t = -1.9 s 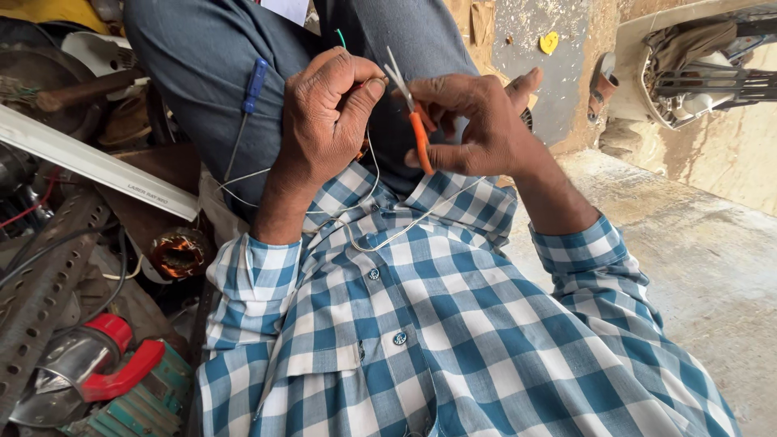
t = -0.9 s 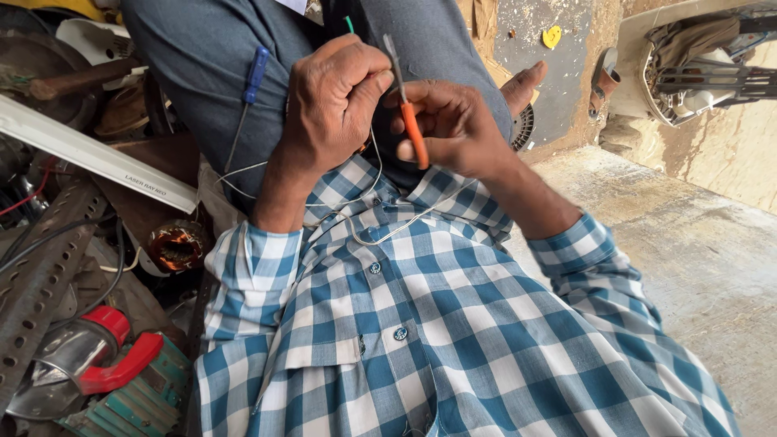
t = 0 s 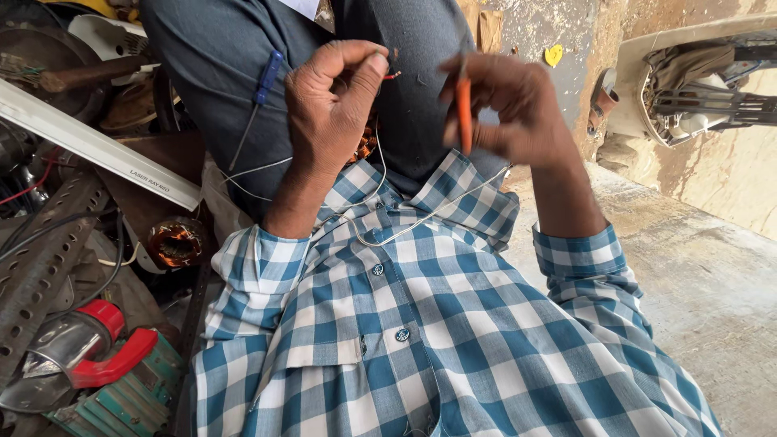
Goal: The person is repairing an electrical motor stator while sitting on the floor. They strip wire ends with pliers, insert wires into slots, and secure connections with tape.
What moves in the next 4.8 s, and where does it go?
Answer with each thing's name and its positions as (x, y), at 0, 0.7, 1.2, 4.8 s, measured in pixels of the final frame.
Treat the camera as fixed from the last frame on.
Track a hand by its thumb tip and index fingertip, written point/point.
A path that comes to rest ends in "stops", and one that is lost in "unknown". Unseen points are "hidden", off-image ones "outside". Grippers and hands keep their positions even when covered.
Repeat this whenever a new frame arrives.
small orange-handled scissors: (464, 103) (422, 109) (417, 119) hidden
copper-wound motor stator with lead wires: (363, 141) (300, 119) hidden hidden
left hand: (379, 60)/(380, 55) (401, 77)/(395, 75) (398, 78)/(393, 81) outside
right hand: (448, 134)/(448, 71) (427, 147)/(417, 89) (414, 160)/(404, 94) (497, 82)/(503, 77)

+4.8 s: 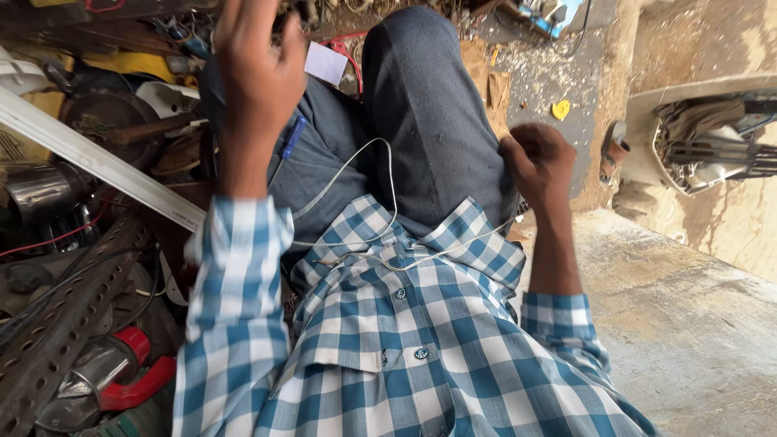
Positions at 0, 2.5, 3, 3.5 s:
blue-handled screwdriver: (288, 148) outside outside outside
left hand: (299, 18)/(290, 11) outside outside (485, 164)/(512, 157)

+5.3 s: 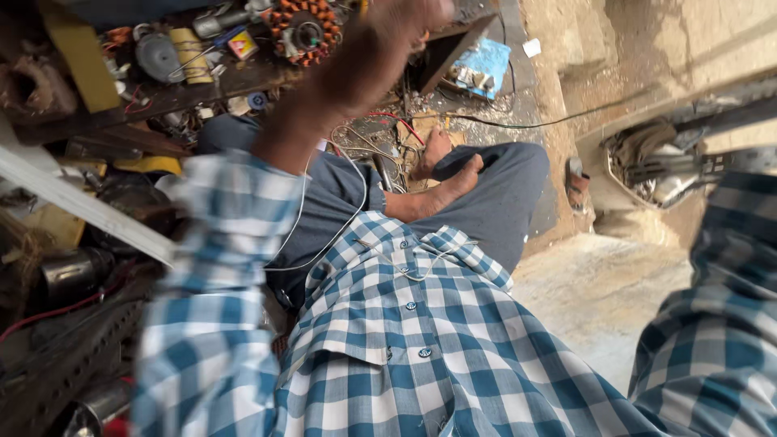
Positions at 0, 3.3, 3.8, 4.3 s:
thin black wire: (540, 124) (339, 180) (340, 158) (361, 130)
left hand: (440, 7)/(454, 5) (333, 177)/(330, 180) (340, 161)/(335, 164) (366, 131)/(365, 129)

